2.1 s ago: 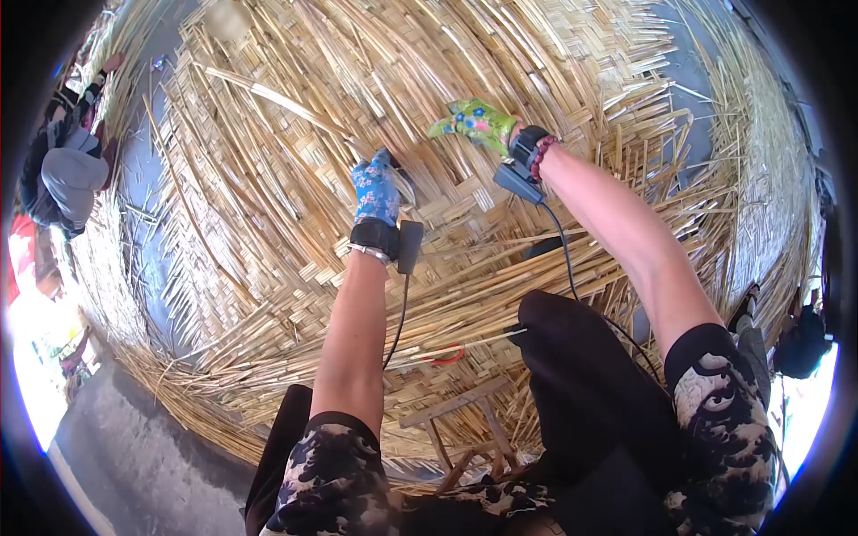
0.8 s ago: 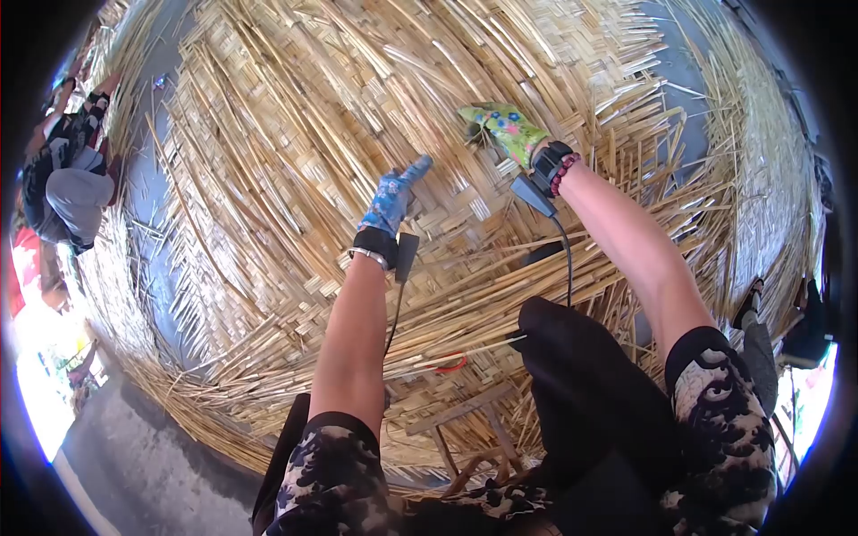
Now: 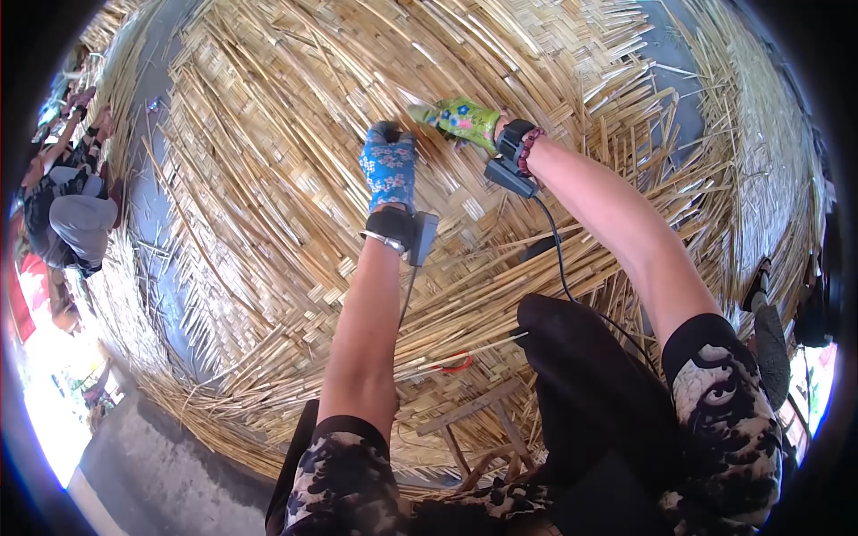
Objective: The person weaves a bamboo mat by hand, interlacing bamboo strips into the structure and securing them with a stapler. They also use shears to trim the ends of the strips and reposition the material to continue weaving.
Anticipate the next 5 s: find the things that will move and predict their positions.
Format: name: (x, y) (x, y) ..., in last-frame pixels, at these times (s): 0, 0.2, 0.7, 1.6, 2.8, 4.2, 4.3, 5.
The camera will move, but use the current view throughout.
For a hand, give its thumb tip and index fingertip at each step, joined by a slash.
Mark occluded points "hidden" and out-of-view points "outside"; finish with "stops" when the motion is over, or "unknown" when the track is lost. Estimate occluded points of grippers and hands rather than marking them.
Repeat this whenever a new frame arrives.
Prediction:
wide tan bamboo strip: hidden hidden hidden (417, 77) (551, 78) (473, 54) (454, 59) hidden
left hand: (409, 130)/(398, 125) (401, 112)/(396, 109) unknown

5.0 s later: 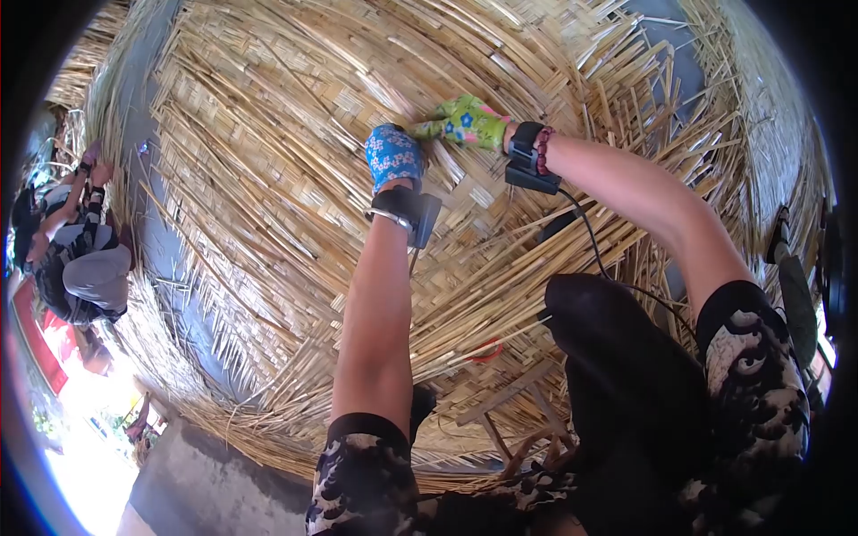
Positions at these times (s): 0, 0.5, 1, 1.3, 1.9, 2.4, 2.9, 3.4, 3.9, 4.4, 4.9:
long tan bamboo strip: hidden hidden hidden hidden (455, 59) (603, 129) (555, 54) (322, 95) hidden hidden hidden
long bent bamboo strip: hidden hidden hidden hidden hidden hidden hidden hidden (205, 142) (588, 95) (528, 187)
left hand: (409, 137)/(405, 139) (394, 152)/(390, 152) (400, 140)/(396, 141) (389, 134)/(387, 139) (448, 143)/(444, 133) (368, 142)/(365, 138) (312, 142)/(358, 140) (352, 131)/(358, 115) (304, 158)/(318, 154) (498, 183)/(489, 166) (509, 252)/(508, 243)
right hand: (431, 138)/(418, 130) (432, 144)/(432, 135) (443, 139)/(423, 139) (421, 138)/(410, 134) (451, 56)/(432, 47) (572, 138)/(564, 130) (545, 83)/(527, 80) (377, 111)/(365, 99) (367, 132)/(352, 118) (491, 269)/(466, 244) (576, 212)/(579, 207)

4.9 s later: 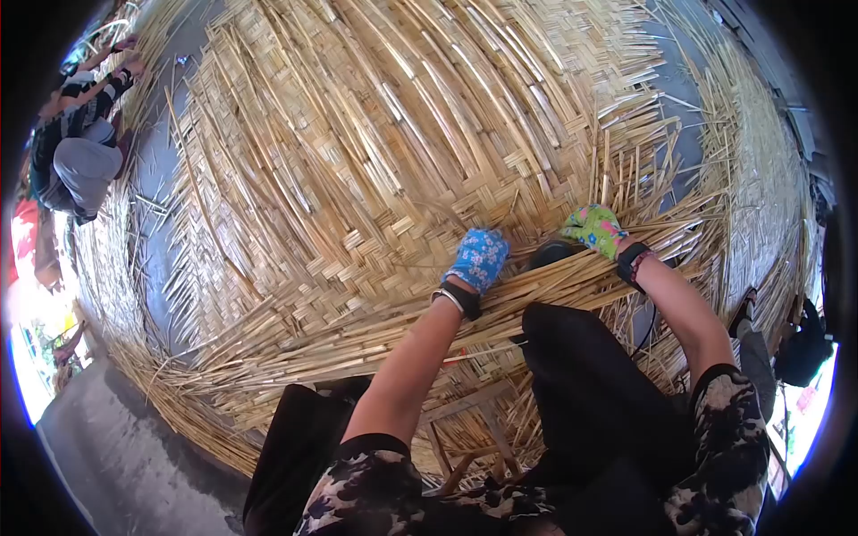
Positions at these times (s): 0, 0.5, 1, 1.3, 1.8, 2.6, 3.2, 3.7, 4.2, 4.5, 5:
long bent bamboo strip: (540, 189) (485, 241) (487, 239) (490, 239) (491, 247) (484, 239) stops
pale tapered bamboo strip: hidden hidden hidden hidden (427, 109) (430, 105) (428, 124) (418, 117) (409, 109) (303, 211) (544, 150)
left hand: (501, 254)/(501, 247) (429, 161)/(431, 157) (443, 164)/(446, 162) (455, 182)/(450, 188) (450, 189)/(444, 189) (454, 193)/(445, 191) (455, 186)/(447, 189) (434, 177)/(435, 175) (441, 189)/(444, 192) (417, 184)/(424, 175) (446, 187)/(448, 177)
right hand: (568, 234)/(571, 231) (581, 190)/(576, 184) (579, 116)/(577, 112) (576, 121)/(572, 119) (576, 113)/(578, 112) (539, 143)/(524, 144) (462, 104)/(464, 105) (465, 173)/(450, 159) (405, 164)/(413, 150) (370, 186)/(362, 178) (531, 154)/(523, 148)

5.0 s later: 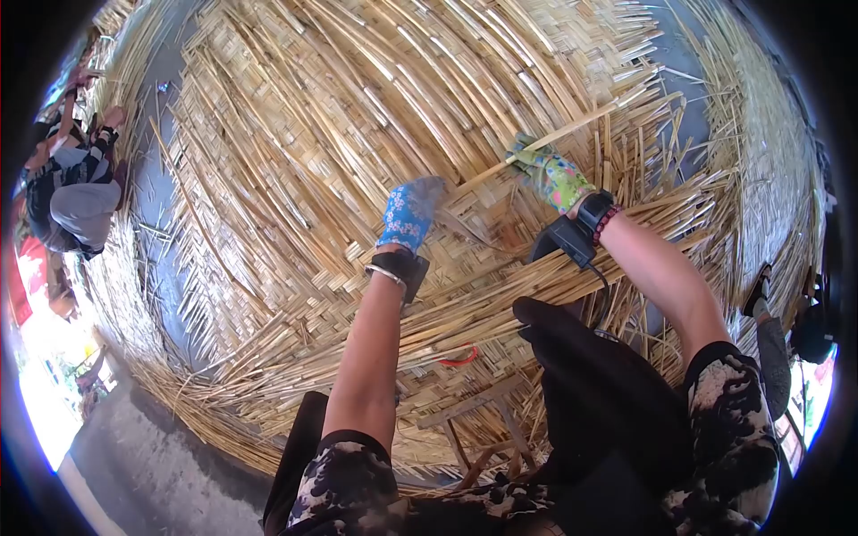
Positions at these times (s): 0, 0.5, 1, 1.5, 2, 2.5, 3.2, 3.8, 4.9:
long bent bamboo strip: (489, 244) (495, 249) (494, 248) (488, 244) (488, 245) (489, 245) (458, 241) (466, 236) (487, 247)
pale tapered bamboo strip: (539, 143) (554, 135) hidden hidden hidden (316, 104) (473, 84) hidden (426, 73)
left hand: (439, 193)/(441, 181) (465, 193)/(456, 183) (435, 174)/(426, 183) (425, 171)/(423, 175) (420, 164)/(424, 154) (420, 164)/(422, 160) (464, 173)/(462, 169) (431, 170)/(423, 179) (454, 172)/(458, 180)
right hand: (526, 150)/(517, 142) (510, 155)/(511, 153) (491, 144)/(479, 134) (465, 160)/(467, 138) (450, 153)/(459, 153) (461, 156)/(467, 152) (462, 258)/(453, 228) (483, 261)/(475, 247) (498, 163)/(487, 155)

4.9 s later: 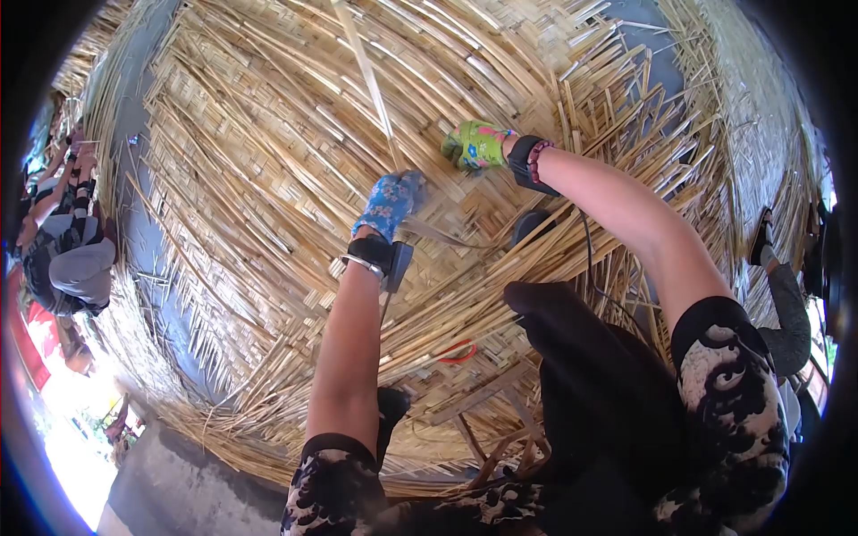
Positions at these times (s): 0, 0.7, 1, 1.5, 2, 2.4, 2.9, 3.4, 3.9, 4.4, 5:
long bent bamboo strip: (463, 243) (460, 242) (459, 241) (448, 236) (454, 235) (472, 218) (504, 203) (523, 228) (517, 239) (510, 242) (497, 248)
pale tapered bamboo strip: (369, 80) (299, 109) (270, 124) (409, 85) (483, 116) (278, 124) (342, 101) (412, 85) (432, 92) (423, 92) (414, 85)
left hand: (416, 174)/(422, 180) (396, 175)/(405, 184) (391, 182)/(400, 186) (420, 177)/(419, 173) (433, 178)/(421, 184) (395, 179)/(388, 189) (393, 175)/(393, 183) (423, 181)/(414, 181) (449, 201)/(429, 203) (435, 198)/(425, 196) (429, 188)/(420, 192)
right hand: (462, 154)/(450, 148) (471, 160)/(460, 151) (488, 145)/(479, 134) (461, 246)/(453, 230) (464, 248)/(450, 240) (469, 171)/(450, 166) (466, 137)/(447, 134) (516, 108)/(509, 103) (525, 93)/(520, 90) (509, 89)/(517, 87) (483, 165)/(468, 163)

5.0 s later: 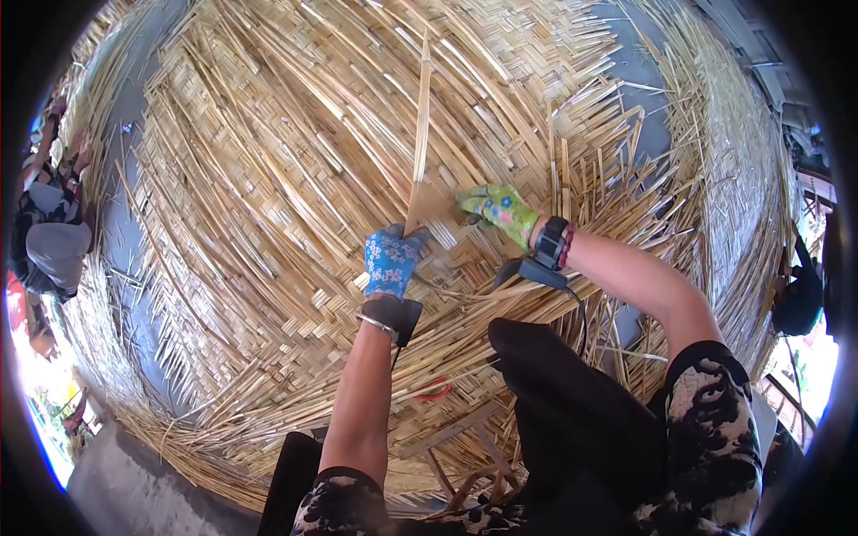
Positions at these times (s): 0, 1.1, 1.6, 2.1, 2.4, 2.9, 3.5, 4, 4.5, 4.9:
pale tapered bamboo strip: (422, 127) (416, 145) (239, 151) (330, 135) (259, 132) (250, 163) (277, 130) (240, 153) (256, 141) (268, 128)
left hand: (424, 233)/(413, 234) (426, 250)/(412, 244) (423, 251)/(412, 246) (395, 218)/(400, 222) (376, 203)/(396, 219) (373, 218)/(399, 230) (396, 215)/(405, 229) (397, 221)/(401, 221) (403, 219)/(407, 220) (402, 222)/(407, 225)
right hand: (476, 214)/(462, 210) (395, 129)/(379, 125) (331, 136)/(324, 133) (503, 167)/(494, 158) (428, 208)/(419, 206) (419, 224)/(418, 225) (415, 223)/(418, 217) (410, 234)/(401, 222) (425, 208)/(423, 205) (460, 205)/(441, 192)

